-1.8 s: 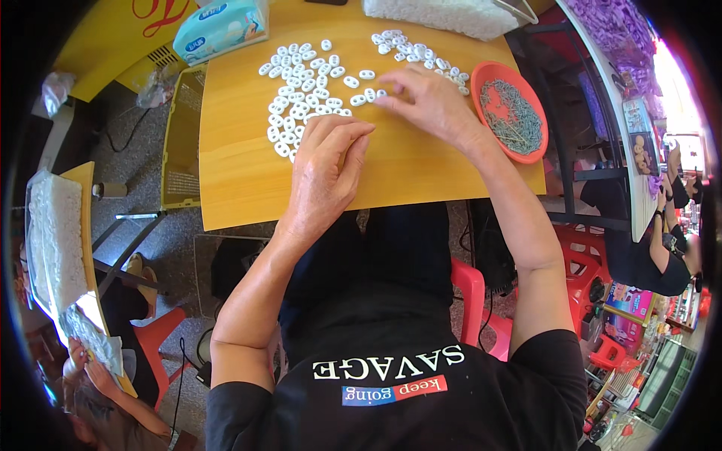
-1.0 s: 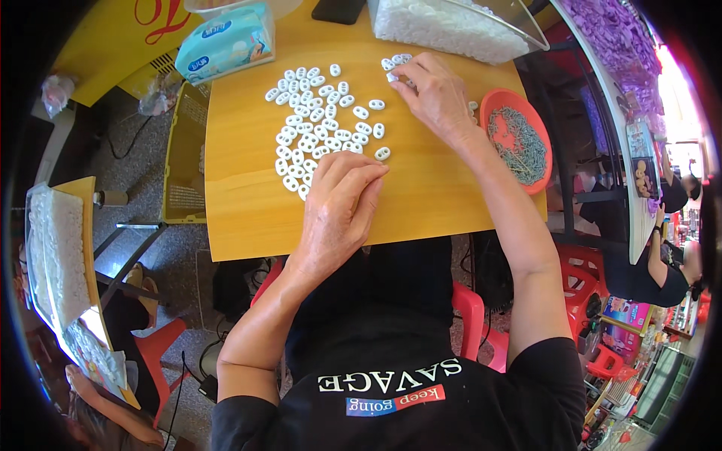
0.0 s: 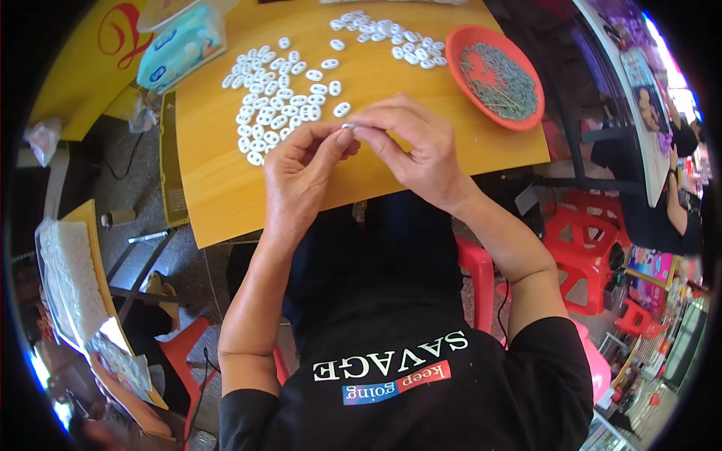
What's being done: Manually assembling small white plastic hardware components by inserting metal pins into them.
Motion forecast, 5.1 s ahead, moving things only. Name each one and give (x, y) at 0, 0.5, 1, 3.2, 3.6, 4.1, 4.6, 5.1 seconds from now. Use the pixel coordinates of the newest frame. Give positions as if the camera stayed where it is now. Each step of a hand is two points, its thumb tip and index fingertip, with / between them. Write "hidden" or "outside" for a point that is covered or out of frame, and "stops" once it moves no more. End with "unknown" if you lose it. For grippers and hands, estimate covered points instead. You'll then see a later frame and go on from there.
white oval plastic shell: (347, 126) (359, 152) (358, 156) hidden (354, 155) (344, 137) stops
thin metal pin: hidden hidden hidden hidden (481, 49) (367, 127) (351, 135) (351, 139)
left hand: (344, 134)/(350, 129) (353, 158)/(355, 154) (353, 159)/(353, 152) unknown
right hand: (366, 130)/(361, 119) (379, 157)/(379, 148) (508, 91)/(506, 83) (482, 61)/(485, 59) (492, 57)/(484, 55) (375, 126)/(361, 125) (359, 131)/(350, 129) (359, 133)/(349, 105)

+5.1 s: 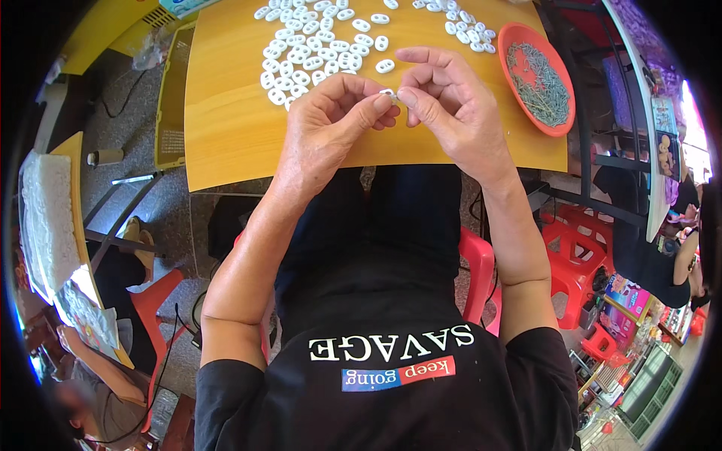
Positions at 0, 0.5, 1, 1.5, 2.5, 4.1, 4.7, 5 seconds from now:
white oval plastic shell: (385, 67) (385, 67) (385, 67) (385, 67) (385, 67) (385, 67) (406, 65) (417, 58)
right hand: (407, 92)/(402, 61) (409, 94)/(404, 56) (409, 93)/(405, 52) (401, 91)/(395, 38) (394, 89)/(402, 92) (399, 62)/(394, 53) (407, 72)/(409, 56) (425, 59)/(423, 55)

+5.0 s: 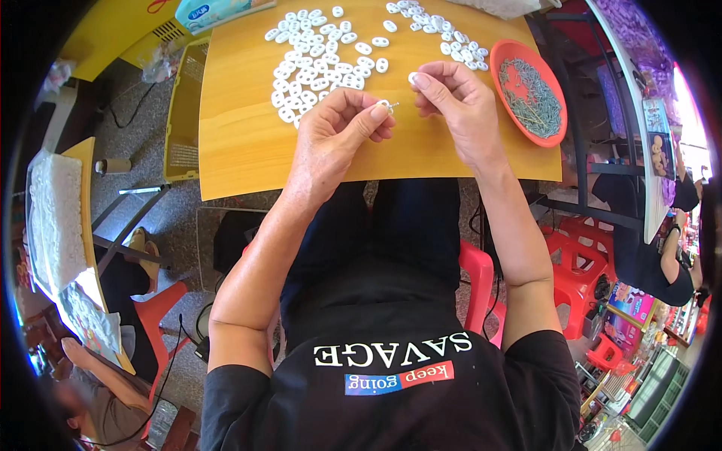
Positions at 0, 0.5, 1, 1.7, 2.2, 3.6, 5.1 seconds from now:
white oval plastic shell: (414, 79) (389, 98) (403, 88) (394, 89) (383, 95) (357, 97) hidden
white oval plastic shell: (384, 106) (379, 99) (376, 98) (379, 94) (377, 100) (352, 99) hidden
thin metal pin: (394, 105) (386, 99) (386, 95) (386, 92) hidden hidden hidden
left hand: (382, 107)/(381, 108) (377, 101)/(377, 101) (373, 99)/(374, 99) (379, 98)/(375, 100) (377, 101)/(375, 107) (361, 102)/(374, 90) (406, 112)/(404, 107)
right hand: (421, 79)/(420, 75) (400, 93)/(393, 91) (421, 91)/(409, 79) (406, 94)/(401, 81) (396, 103)/(393, 92) (394, 106)/(384, 57) (424, 106)/(415, 103)

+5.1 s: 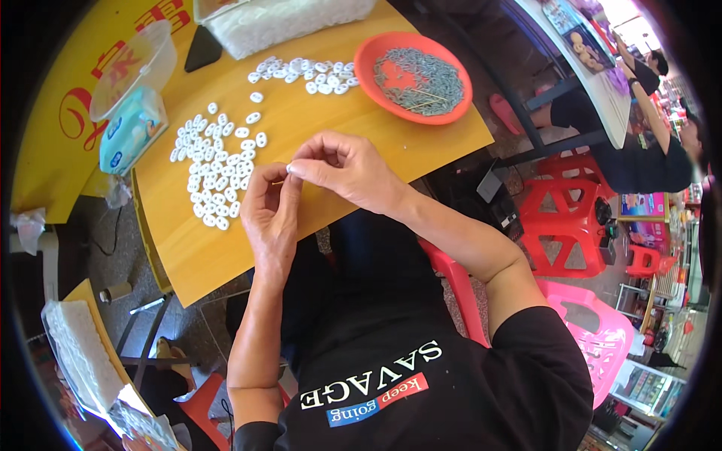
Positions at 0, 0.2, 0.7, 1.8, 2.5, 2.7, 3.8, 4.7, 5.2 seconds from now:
white oval plastic shell: (290, 169) (297, 167) (297, 168) (302, 164) (305, 163) (306, 162) (297, 163) (290, 164) (286, 163)
thin metal pin: hidden hidden hidden hidden (309, 156) (308, 156) (303, 160) (295, 162) (291, 159)
right hand: (301, 161)/(297, 160) (308, 166)/(308, 164) (399, 64)/(399, 61) (368, 102)/(353, 90) (312, 151)/(308, 153) (311, 152)/(309, 153) (306, 154)/(308, 149) (300, 150)/(305, 151) (266, 90)/(271, 80)

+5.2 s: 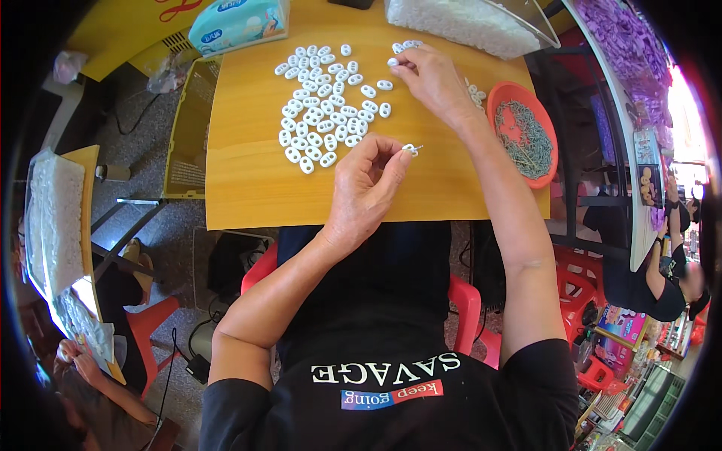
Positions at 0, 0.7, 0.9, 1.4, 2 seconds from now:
white oval plastic shell: (393, 63) (414, 124) (416, 125) (420, 132) (422, 134)
right hand: (398, 66)/(404, 59) (417, 127)/(402, 128) (421, 126)/(406, 120) (432, 133)/(421, 118) (432, 138)/(422, 121)

